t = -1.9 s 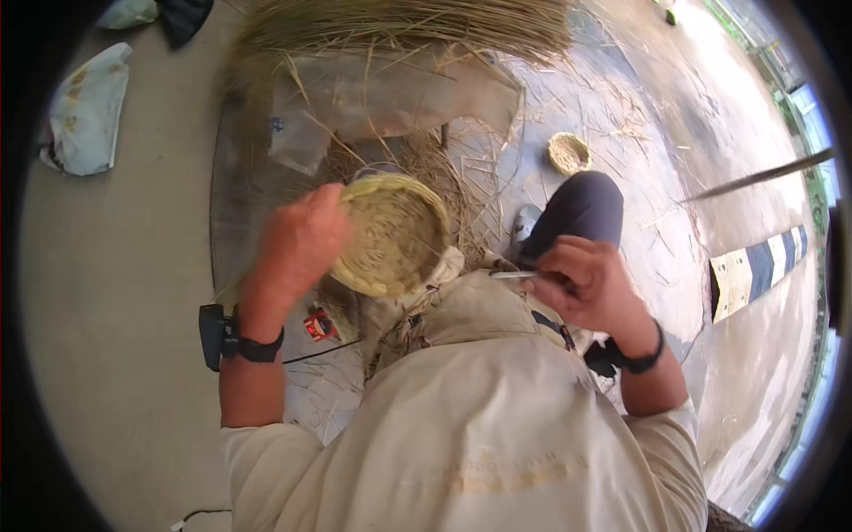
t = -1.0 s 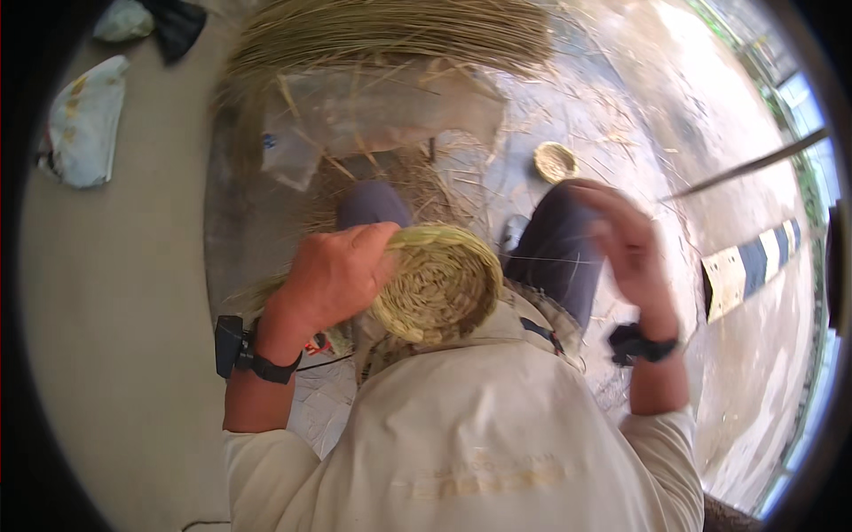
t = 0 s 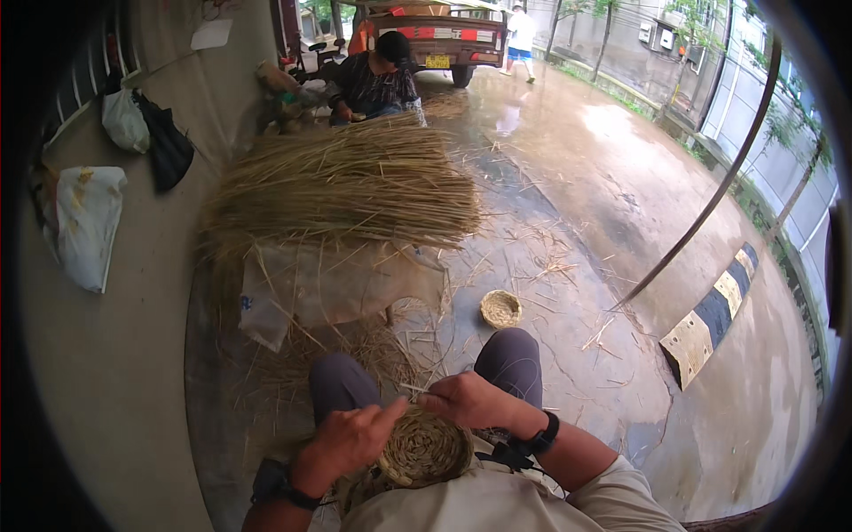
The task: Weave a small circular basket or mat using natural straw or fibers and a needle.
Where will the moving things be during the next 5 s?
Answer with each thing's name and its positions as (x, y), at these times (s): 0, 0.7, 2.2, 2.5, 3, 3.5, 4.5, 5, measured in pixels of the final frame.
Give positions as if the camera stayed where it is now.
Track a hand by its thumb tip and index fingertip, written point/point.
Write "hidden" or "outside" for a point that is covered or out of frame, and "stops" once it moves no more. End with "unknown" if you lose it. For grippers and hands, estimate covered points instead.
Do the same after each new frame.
woven straw basket with loose stalk ends: (425, 446) (428, 451) (467, 276) (476, 263) (470, 308) (456, 415) (426, 424) (286, 386)
metal needle tool: (414, 388) hidden (459, 284) (457, 267) hidden hidden hidden hidden
left hand: (388, 426)/(398, 402) (397, 446)/(401, 422) (412, 256)/(408, 244) (419, 244)/(415, 231) (417, 309)/(409, 297) (419, 409)/(412, 396) (397, 412)/(393, 403) (257, 369)/(252, 368)
right hand: (424, 402)/(429, 400) (398, 427)/(384, 425) (475, 313)/(476, 303) (473, 296)/(478, 288) (433, 320)/(437, 313) (436, 433)/(436, 425) (580, 338)/(573, 335) (724, 341)/(722, 340)

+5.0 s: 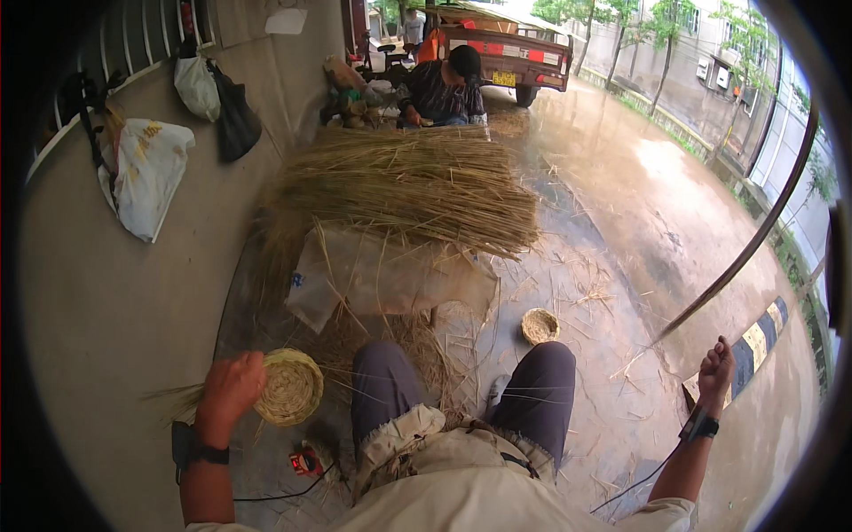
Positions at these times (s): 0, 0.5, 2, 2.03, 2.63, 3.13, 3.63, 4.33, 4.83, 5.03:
woven straw basket with loose stalk ends: (286, 387) (435, 393) (464, 298) (466, 298) (455, 281) (420, 245) (440, 259) (442, 254) (446, 279) (457, 279)
metal needle tool: hidden hidden hidden hidden (406, 386) (419, 319) (432, 255) hidden hidden hidden
left hand: (258, 370)/(253, 369) (404, 367)/(401, 357) (409, 268)/(414, 244) (410, 268)/(416, 243) (414, 267)/(411, 243) (369, 228)/(365, 218) (386, 241)/(384, 228) (396, 251)/(392, 226) (421, 267)/(420, 243) (433, 274)/(435, 253)
right hand: (724, 340)/(722, 339) (509, 347)/(491, 325) (513, 198)/(498, 224) (525, 179)/(507, 206) (422, 367)/(411, 355) (678, 222)/(666, 202) (455, 281)/(452, 269) (440, 276)/(439, 267) (451, 240)/(457, 230) (438, 227)/(438, 219)

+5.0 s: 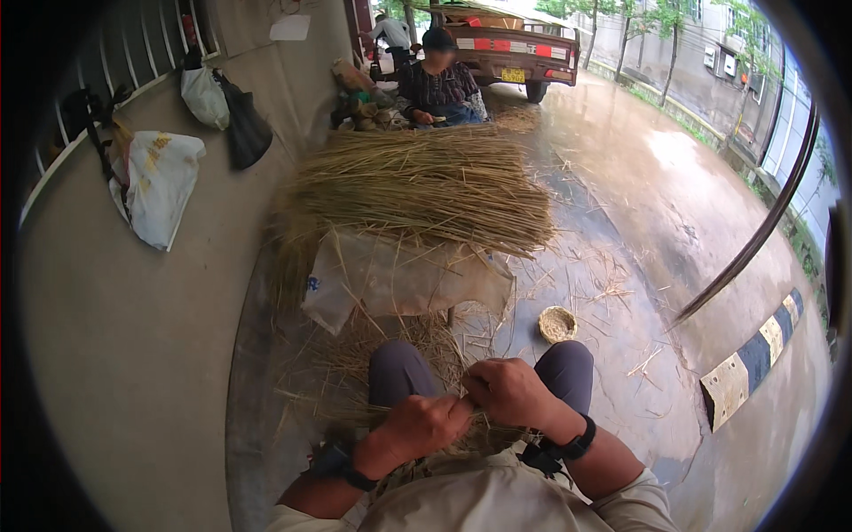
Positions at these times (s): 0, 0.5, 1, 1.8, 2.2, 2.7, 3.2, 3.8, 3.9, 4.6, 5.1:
woven straw basket with loose stalk ends: (479, 423) (456, 417) (320, 382) (409, 414) (460, 433) (466, 436) (503, 405) (548, 388) (547, 386) (544, 388) (539, 388)
left hand: (462, 418)/(467, 403) (431, 406)/(434, 388) (298, 372)/(293, 361) (372, 393)/(372, 377) (434, 407)/(449, 382) (442, 408)/(460, 387) (424, 357)/(425, 326) (455, 272)/(460, 254) (463, 262)/(466, 244) (462, 251)/(466, 243) (452, 258)/(467, 244)
right hand: (472, 385)/(473, 379) (556, 341)/(541, 344) (735, 331)/(732, 325) (640, 333)/(632, 320) (496, 397)/(491, 404) (502, 344)/(490, 358) (528, 372)/(523, 368) (580, 373)/(568, 373) stops

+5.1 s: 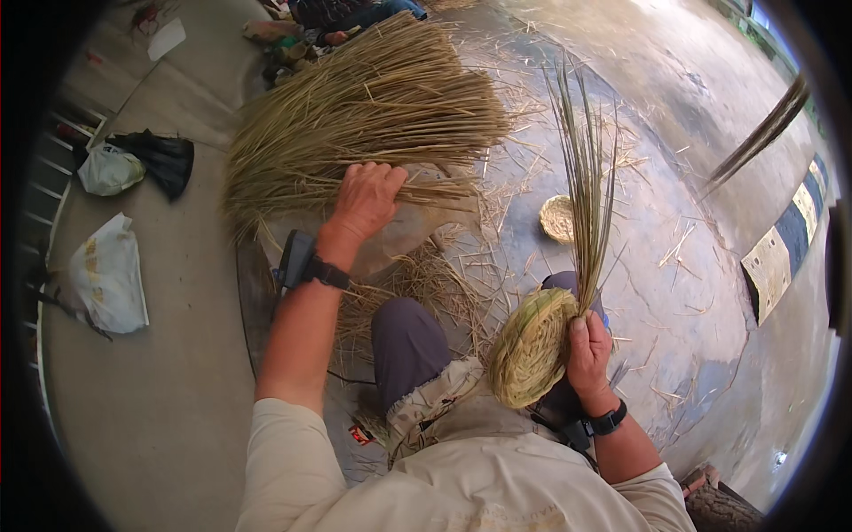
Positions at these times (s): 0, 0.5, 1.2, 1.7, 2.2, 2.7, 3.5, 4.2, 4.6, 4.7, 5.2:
woven straw basket with loose stalk ends: (532, 347) (531, 347) (528, 347) (527, 346) (524, 348) (525, 348) (523, 348) (523, 345) (461, 367) (446, 350) (455, 320)
small bunch of straw stalks: (386, 190) (371, 195) (361, 188) (373, 208) (372, 185) (374, 180) (380, 181) (331, 155) (282, 159) (277, 162) (287, 196)
left hand: (390, 198)/(400, 176) (379, 202)/(382, 185) (354, 188)/(370, 163) (379, 212)/(394, 197) (391, 194)/(386, 172) (392, 189)/(388, 158) (391, 184)/(392, 172) (347, 157)/(349, 135) (306, 159)/(290, 137) (302, 164)/(287, 145) (309, 200)/(303, 163)
right hand: (578, 319)/(566, 317) (576, 318)/(564, 315) (574, 319)/(564, 316) (573, 319)/(564, 317) (574, 319)/(565, 316) (573, 321)/(566, 321) (573, 321)/(565, 321) (571, 320)/(563, 319) (496, 323)/(494, 327) (480, 315)/(481, 322) (482, 294)/(489, 306)

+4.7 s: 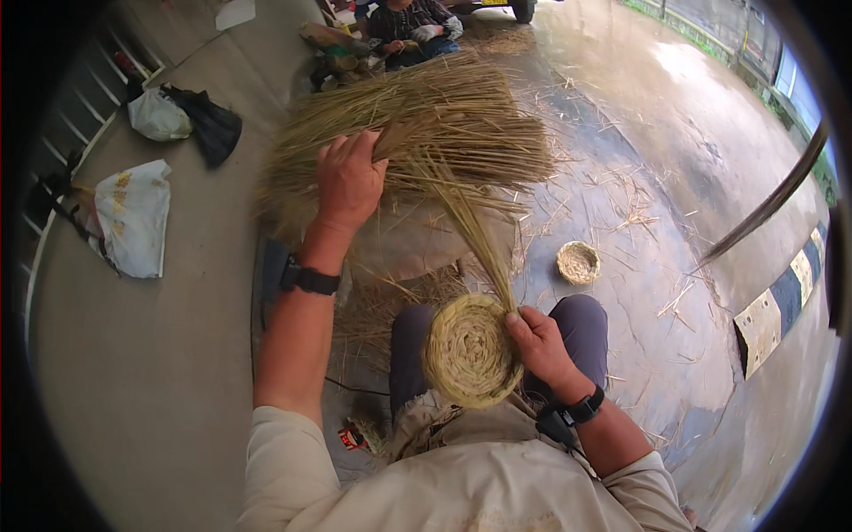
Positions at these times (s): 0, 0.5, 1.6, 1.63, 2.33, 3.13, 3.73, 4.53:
woven straw basket with loose stalk ends: (474, 350) (480, 328) (481, 353) (483, 352) (488, 336) (487, 335) (490, 381) (478, 407)
small bunch of straw stalks: (362, 149) (369, 179) (405, 268) (407, 268) (266, 252) (206, 332) (424, 399) (430, 403)
left hand: (383, 158)/(377, 137) (387, 189)/(393, 154) (417, 265)/(420, 262) (417, 267)/(420, 264) (270, 233)/(265, 214) (221, 336)/(185, 309) (450, 400)/(429, 389) (450, 403)/(444, 395)
right hand: (510, 320)/(508, 330) (510, 306)/(512, 320) (512, 327)/(521, 334) (512, 329)/(521, 335) (519, 313)/(528, 318) (517, 310)/(530, 314) (528, 359)/(537, 346) (506, 389)/(509, 376)

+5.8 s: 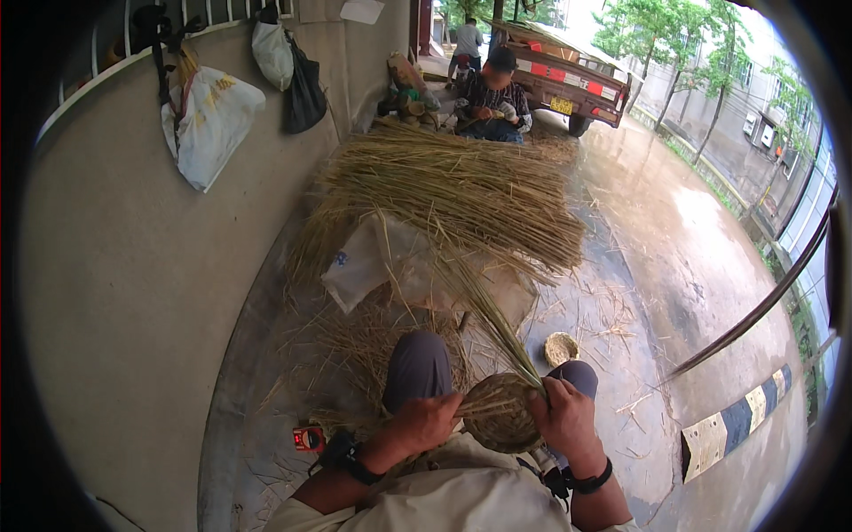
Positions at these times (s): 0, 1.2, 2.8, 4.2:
woven straw basket with loose stalk ends: (503, 412) (490, 433) stops
metal needle tool: hidden (507, 385) (498, 361) (485, 369)
small bunch of straw stalks: (439, 414) (447, 405) (428, 375) (418, 374)
left hand: (457, 418)/(459, 402) (457, 417)/(464, 392) (465, 387)/(444, 383) (475, 405)/(485, 386)
right hand: (533, 395)/(542, 387) (509, 400)/(515, 395) (501, 372)/(509, 389) (485, 396)/(497, 389)

